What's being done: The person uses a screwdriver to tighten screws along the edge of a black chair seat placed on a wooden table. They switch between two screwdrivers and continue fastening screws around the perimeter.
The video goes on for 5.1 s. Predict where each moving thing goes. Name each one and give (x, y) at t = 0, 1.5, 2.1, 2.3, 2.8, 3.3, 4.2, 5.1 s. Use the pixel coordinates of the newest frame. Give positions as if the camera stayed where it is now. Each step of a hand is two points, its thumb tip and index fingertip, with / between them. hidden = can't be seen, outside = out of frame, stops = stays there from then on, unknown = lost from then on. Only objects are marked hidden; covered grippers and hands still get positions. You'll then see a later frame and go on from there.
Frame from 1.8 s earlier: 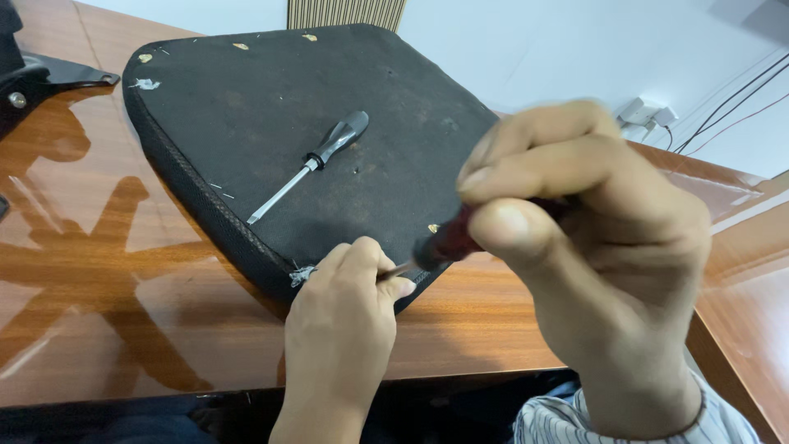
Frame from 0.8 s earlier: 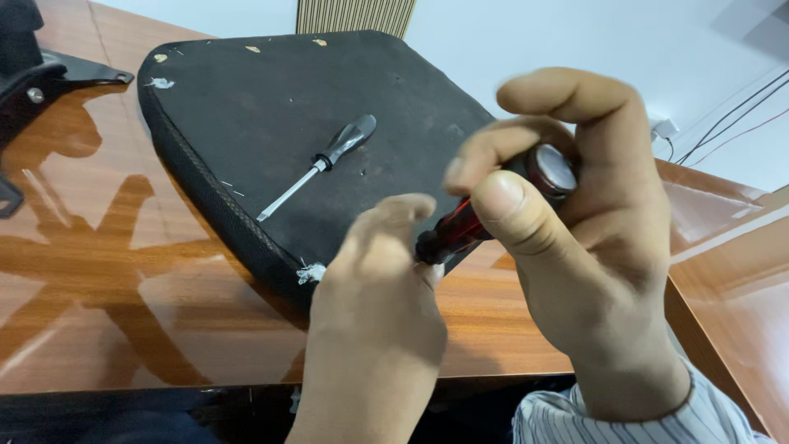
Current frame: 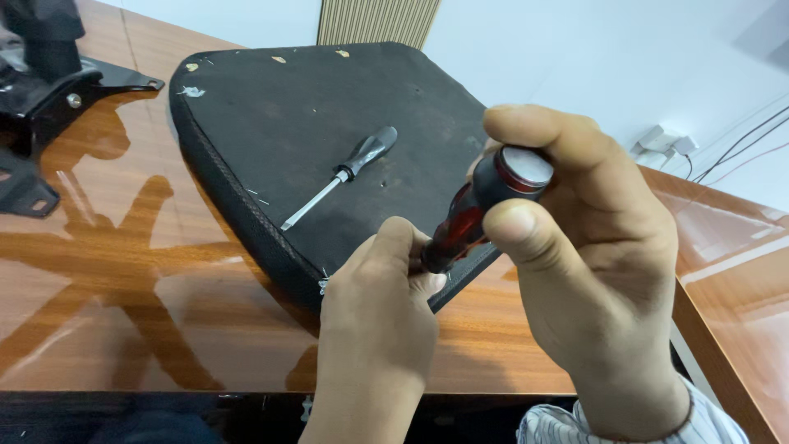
red and black screwdriver: (459, 232) (442, 249) (457, 243) (458, 235) (433, 262) (450, 235) (450, 241) (473, 229)
left hand: (424, 272)/(419, 254) (411, 275)/(406, 274) (425, 288)/(403, 285) (422, 289)/(402, 273) (425, 272)/(417, 249) (441, 256)/(425, 246) (456, 263)/(443, 247) (446, 253)/(444, 234)
right hand: (497, 212)/(500, 127) (493, 275)/(487, 166) (552, 225)/(505, 152) (530, 198)/(500, 155) (483, 251)/(450, 224) (496, 211)/(480, 175) (475, 254)/(462, 163) (540, 194)/(525, 166)

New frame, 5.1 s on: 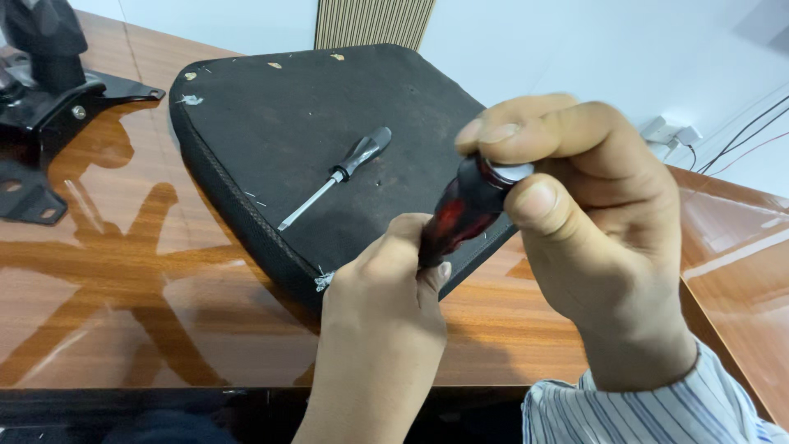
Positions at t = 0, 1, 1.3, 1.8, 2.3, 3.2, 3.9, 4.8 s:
red and black screwdriver: (454, 224) (439, 229) (429, 251) (437, 246) (431, 267) (436, 250) (450, 233) (446, 233)
left hand: (439, 250)/(435, 232) (429, 263)/(414, 262) (429, 264)/(417, 264) (422, 266)/(418, 277) (416, 274)/(417, 279) (419, 266)/(409, 274) (449, 257)/(444, 235) (465, 263)/(417, 238)
right hand: (515, 189)/(503, 161) (488, 226)/(493, 139) (512, 229)/(465, 194) (514, 212)/(477, 179) (534, 275)/(488, 251) (528, 231)/(490, 205) (517, 260)/(508, 197) (488, 229)/(489, 186)

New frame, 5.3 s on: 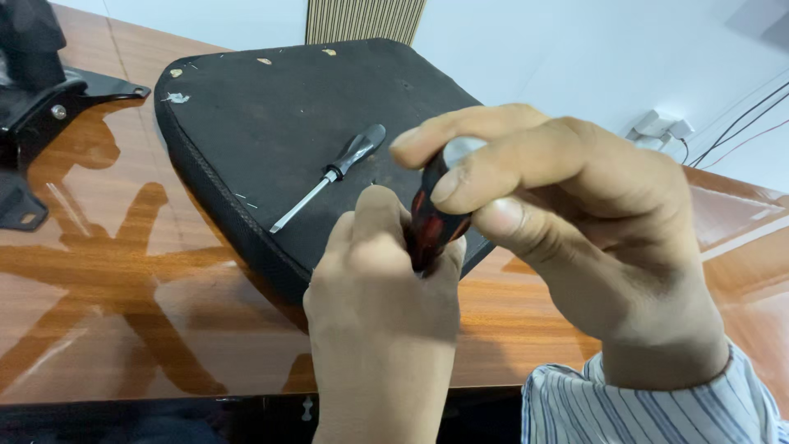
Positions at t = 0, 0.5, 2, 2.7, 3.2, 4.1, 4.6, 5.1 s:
red and black screwdriver: (432, 227) (449, 208) (472, 215) (457, 253) (467, 221) (354, 224) (347, 238) (390, 282)
left hand: (448, 241)/(408, 250) (458, 235)/(442, 211) (460, 260)/(442, 248) (471, 267)/(471, 237) (468, 247)/(460, 217) (415, 233)/(387, 233) (392, 261)/(371, 270) (400, 300)/(363, 267)
right hand: (493, 204)/(468, 178) (480, 199)/(484, 130) (545, 193)/(555, 171) (553, 232)/(536, 203) (542, 198)/(531, 160) (398, 303)/(394, 295) (451, 253)/(442, 248) (477, 258)/(461, 250)

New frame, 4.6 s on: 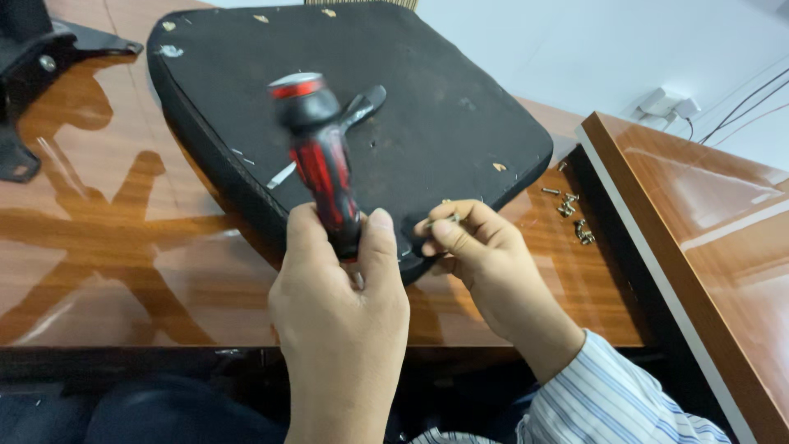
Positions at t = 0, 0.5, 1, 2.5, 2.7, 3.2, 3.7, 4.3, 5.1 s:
red and black screwdriver: (335, 203) (380, 252) (406, 270) (466, 273) (460, 290) (519, 256) (528, 240) (541, 266) (440, 169)
black chair seat: (340, 126) (340, 126) (340, 126) (340, 126) (340, 126) (340, 126) (316, 146) (332, 147) (305, 158)
black-handled flathead screwdriver: (343, 125) (343, 125) (343, 125) (343, 125) (319, 137) (257, 121) (252, 121) (264, 123) (238, 141)
small metal screw: (451, 218) (452, 232) (472, 242) (532, 193) (532, 193) (532, 193) hidden hidden hidden
left hand: (380, 228)/(360, 238) (389, 270)/(354, 236) (407, 299)/(381, 288) (400, 272)/(394, 232) (362, 264)/(366, 229) (283, 266)/(279, 229) (253, 259)/(240, 258) (261, 268)/(241, 248) (387, 220)/(394, 206)
right hand: (445, 226)/(435, 222) (471, 233)/(456, 225) (490, 256)/(483, 229) (511, 203)/(478, 212) (497, 216)/(471, 224) (524, 190)/(517, 198) (525, 171)/(535, 186) (546, 194)/(553, 206) (500, 68)/(492, 70)

